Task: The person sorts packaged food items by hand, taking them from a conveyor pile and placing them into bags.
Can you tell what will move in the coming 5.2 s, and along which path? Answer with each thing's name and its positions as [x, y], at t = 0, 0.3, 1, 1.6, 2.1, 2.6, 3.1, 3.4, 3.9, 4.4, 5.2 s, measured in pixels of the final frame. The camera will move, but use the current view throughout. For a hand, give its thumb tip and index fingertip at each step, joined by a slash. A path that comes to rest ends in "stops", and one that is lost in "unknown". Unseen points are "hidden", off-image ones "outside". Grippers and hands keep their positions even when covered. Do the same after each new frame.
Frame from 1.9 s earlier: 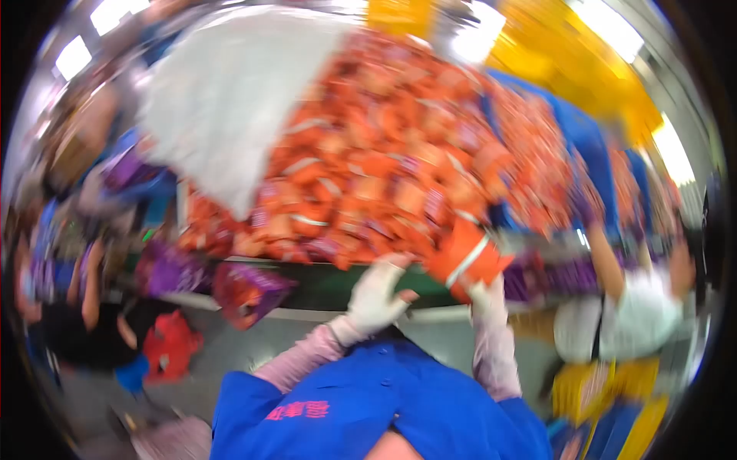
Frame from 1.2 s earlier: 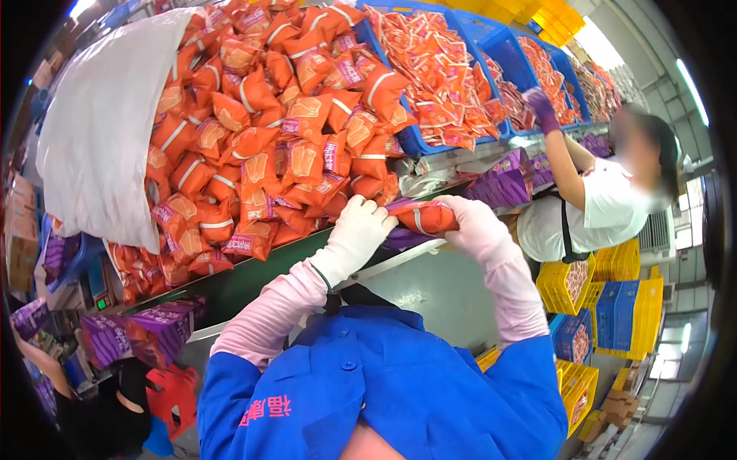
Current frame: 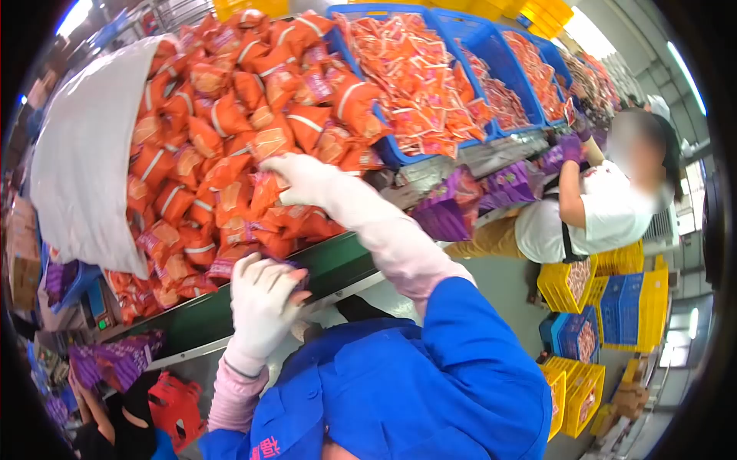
orange snack packet: [267, 191] [513, 189] hidden hidden hidden hidden hidden hidden hidden hidden hidden
orange snack packet: hidden hidden [275, 219] [280, 218] [463, 183] hidden hidden hidden hidden hidden hidden
orange snack packet: hidden hidden hidden hidden hidden hidden hidden hidden [210, 247] [525, 206] hidden
purple plastic bag: [290, 276] [166, 343] stops
purple plastic bag: [449, 207] [448, 195] [322, 258] [246, 295] [136, 362] stops
purple plastic bag: [507, 186] [507, 186] [507, 186] [507, 186] [507, 186] [368, 259] [293, 295] [273, 319] [247, 331] [149, 356] [149, 356]
purple plastic bag: hidden hidden hidden hidden hidden [433, 236] [433, 236] [433, 236] [433, 236] [470, 215] [309, 290]
left hand: [308, 299]/[304, 276] [437, 241]/[451, 228] [322, 299]/[320, 297] [264, 330]/[263, 330] [420, 288]/[447, 260] [378, 296]/[374, 296] [329, 322]/[326, 322] [283, 342]/[281, 339] [246, 344]/[238, 334] [444, 260]/[457, 244] [323, 312]/[321, 312]
right hand: [289, 200]/[275, 166] [518, 218]/[510, 187] [333, 291]/[334, 285] [298, 223]/[271, 208] [461, 216]/[459, 168] [364, 254]/[364, 247] [324, 299]/[322, 292] [236, 291]/[224, 282] [223, 269]/[206, 233] [512, 230]/[531, 197] [322, 261]/[316, 253]

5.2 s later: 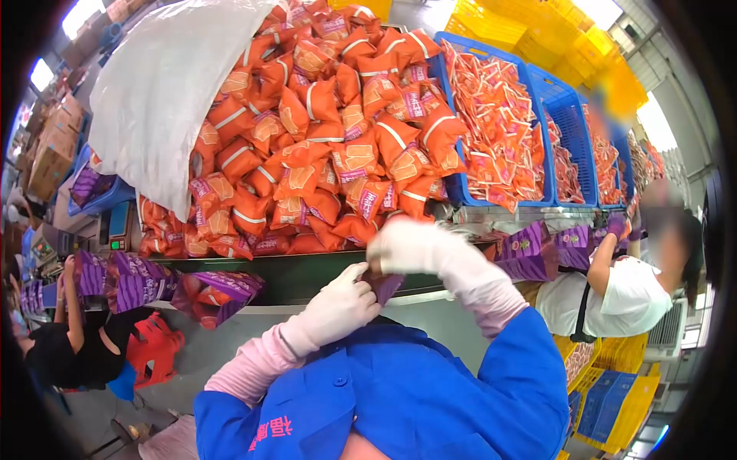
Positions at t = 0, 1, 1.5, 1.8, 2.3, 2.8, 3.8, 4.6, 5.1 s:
orange snack packet: hidden hidden hidden hidden [399, 174] [503, 280] hidden hidden hidden
purple plastic bag: [386, 282] [255, 285] stops
purple plastic bag: [524, 253] [532, 263] [422, 265] [389, 271] [328, 266] stops
purple plastic bag: hidden hidden [531, 255] [531, 255] [531, 255] [502, 261] [359, 278] [175, 301] [175, 301]
purple plastic bag: hidden hidden hidden hidden [585, 249] [585, 249] [585, 249] [525, 264] [409, 272]
left hand: [368, 310]/[366, 310] [504, 281]/[518, 264] [413, 294]/[410, 293] [358, 301]/[357, 299] [382, 285]/[397, 263] [478, 278]/[480, 274] [340, 311]/[338, 310] [502, 281]/[510, 273] [425, 296]/[423, 297]
right hand: [383, 262]/[377, 253] [558, 275]/[571, 253] [418, 285]/[414, 275] [386, 233]/[375, 226] [407, 196]/[408, 167] [506, 294]/[514, 267] [359, 231]/[347, 225] [540, 288]/[552, 263] [425, 289]/[422, 281]

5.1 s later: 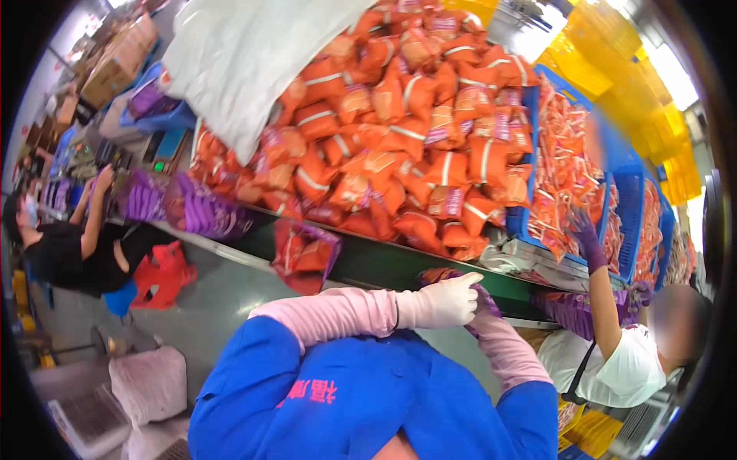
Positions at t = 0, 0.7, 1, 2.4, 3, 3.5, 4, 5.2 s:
orange snack packet: hidden hidden hidden [491, 197] [474, 188] [573, 256] hidden hidden
purple plastic bag: [458, 285] [369, 278] [357, 289] [156, 202] stops
purple plastic bag: [567, 312] [567, 312] [567, 312] [487, 301] [410, 266] [325, 263] stops
purple plastic bag: hidden hidden hidden [552, 299] [552, 299] [552, 299] [498, 293] [289, 245]
left hand: [461, 313]/[458, 312] [349, 286]/[347, 288] [345, 279]/[348, 269] [464, 319]/[461, 319] [376, 288]/[375, 288] [499, 334]/[524, 323] [485, 314]/[483, 313] [498, 329]/[524, 320]
right hand: [460, 304]/[459, 296] [372, 183]/[367, 153] [456, 194]/[482, 178] [451, 304]/[449, 297] [478, 199]/[472, 174] [560, 276]/[572, 248] [499, 311]/[498, 304] [572, 303]/[577, 281]

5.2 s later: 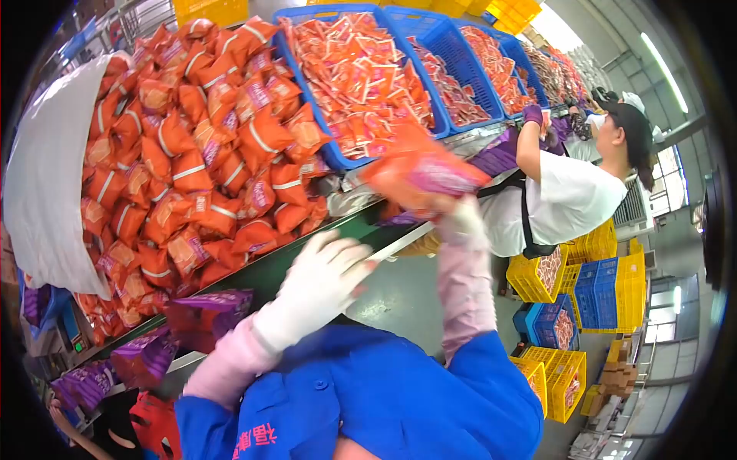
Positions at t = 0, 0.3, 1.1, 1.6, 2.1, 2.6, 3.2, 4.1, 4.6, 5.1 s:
orange snack packet: [421, 172] [469, 182] hidden hidden hidden hidden hidden hidden hidden hidden
orange snack packet: hidden hidden hidden [270, 186] [532, 212] [407, 227] hidden hidden hidden hidden
orange snack packet: hidden hidden hidden hidden hidden hidden hidden [506, 240] [409, 223] hidden
purple plastic bag: [403, 214] [419, 198] [282, 286] [222, 311] [101, 374] stops
purple plastic bag: hidden hidden [424, 182] [424, 182] [478, 179] [406, 219] [243, 301] [163, 336] stops
purple plastic bag: hidden hidden hidden hidden hidden [471, 170] [471, 170] [456, 167] [393, 209] [284, 266]
left hand: [358, 290]/[373, 264] [435, 218]/[443, 205] [264, 313]/[264, 312] [232, 325]/[226, 312] [456, 207]/[477, 189] [388, 238]/[386, 238] [250, 335]/[248, 331] [450, 202]/[468, 189] [383, 242]/[381, 245] [296, 308]/[293, 309]
right hand: [423, 203]/[416, 175] [468, 201]/[471, 175] [295, 270]/[295, 255] [278, 201]/[284, 178] [528, 225]/[539, 205] [421, 230]/[418, 218] [247, 230]/[229, 224] [496, 255]/[508, 228] [428, 227]/[420, 212] [297, 289]/[294, 281]

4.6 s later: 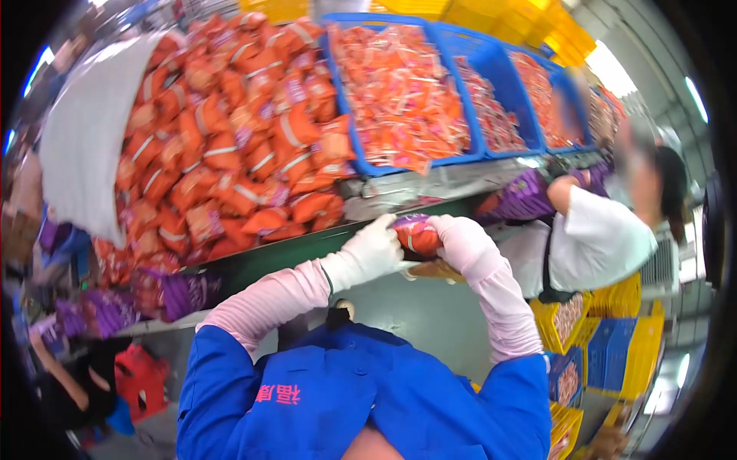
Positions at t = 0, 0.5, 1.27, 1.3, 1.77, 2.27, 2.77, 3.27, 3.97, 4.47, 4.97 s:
orange snack packet: hidden hidden [172, 190] [180, 187] [284, 187] [298, 197] [296, 184] [293, 207] [434, 209] [319, 265] hidden
orange snack packet: hidden hidden hidden hidden hidden hidden [238, 281] [238, 281] [212, 208] hidden hidden
purple plastic bag: [412, 224] [287, 257] [145, 274] stops
purple plastic bag: [515, 199] [515, 199] [515, 199] [515, 199] [515, 199] [515, 199] [515, 199] [515, 199] [515, 199] [259, 264] [208, 266]
left hand: [390, 253]/[387, 255] [283, 297]/[281, 297] [141, 259]/[132, 247] [143, 248]/[131, 239] [233, 201]/[220, 184] [193, 88]/[177, 83] [254, 128]/[254, 115] [244, 218]/[235, 213] [208, 240]/[181, 201] [285, 283]/[283, 284] [243, 294]/[239, 297]
right hand: [438, 246]/[433, 228] [293, 281]/[293, 272] [185, 191]/[166, 179] [193, 192]/[175, 177] [287, 206]/[291, 168] [296, 214]/[308, 182] [293, 201]/[305, 172] [282, 224]/[299, 193] [424, 241]/[439, 203] [342, 273]/[321, 244] [265, 282]/[268, 283]

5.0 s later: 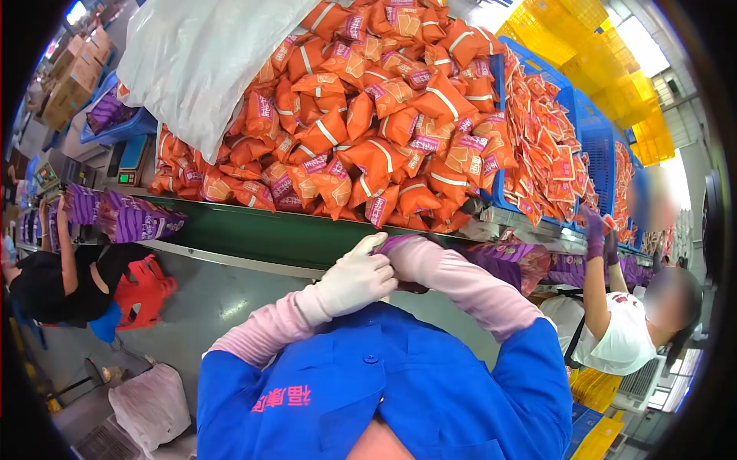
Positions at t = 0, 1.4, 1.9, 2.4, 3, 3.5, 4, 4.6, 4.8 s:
orange snack packet: hidden [471, 203] [459, 204] [532, 286] hidden hidden hidden hidden hidden
orange snack packet: hidden hidden hidden hidden hidden [330, 186] [428, 201] [554, 267] [507, 288]
purple plastic bag: [397, 253] [317, 254] [317, 254] [317, 254] [317, 254] [317, 254] [317, 254] hidden hidden
purple plastic bag: [509, 264] [432, 261] [406, 252] [263, 251] stops
purple plastic bag: hidden [544, 264] [544, 264] [518, 268] [436, 251] [359, 256] [325, 252] stops
purple plastic bag: hidden hidden hidden [563, 263] [563, 263] [563, 263] [563, 263] [511, 237] [480, 265]
left hand: [385, 283]/[380, 285] [421, 292]/[419, 291] [440, 294]/[455, 284] [504, 278]/[502, 277] [420, 287]/[417, 287] [331, 278]/[328, 280] [414, 285]/[422, 270] [530, 269]/[528, 269] [502, 284]/[499, 283]
right hand: [389, 271]/[389, 272] [416, 282]/[417, 281] [457, 223]/[473, 208] [535, 296]/[542, 279] [397, 272]/[395, 269] [346, 181]/[343, 157] [425, 222]/[437, 176] [548, 285]/[566, 261] [515, 292]/[512, 273]

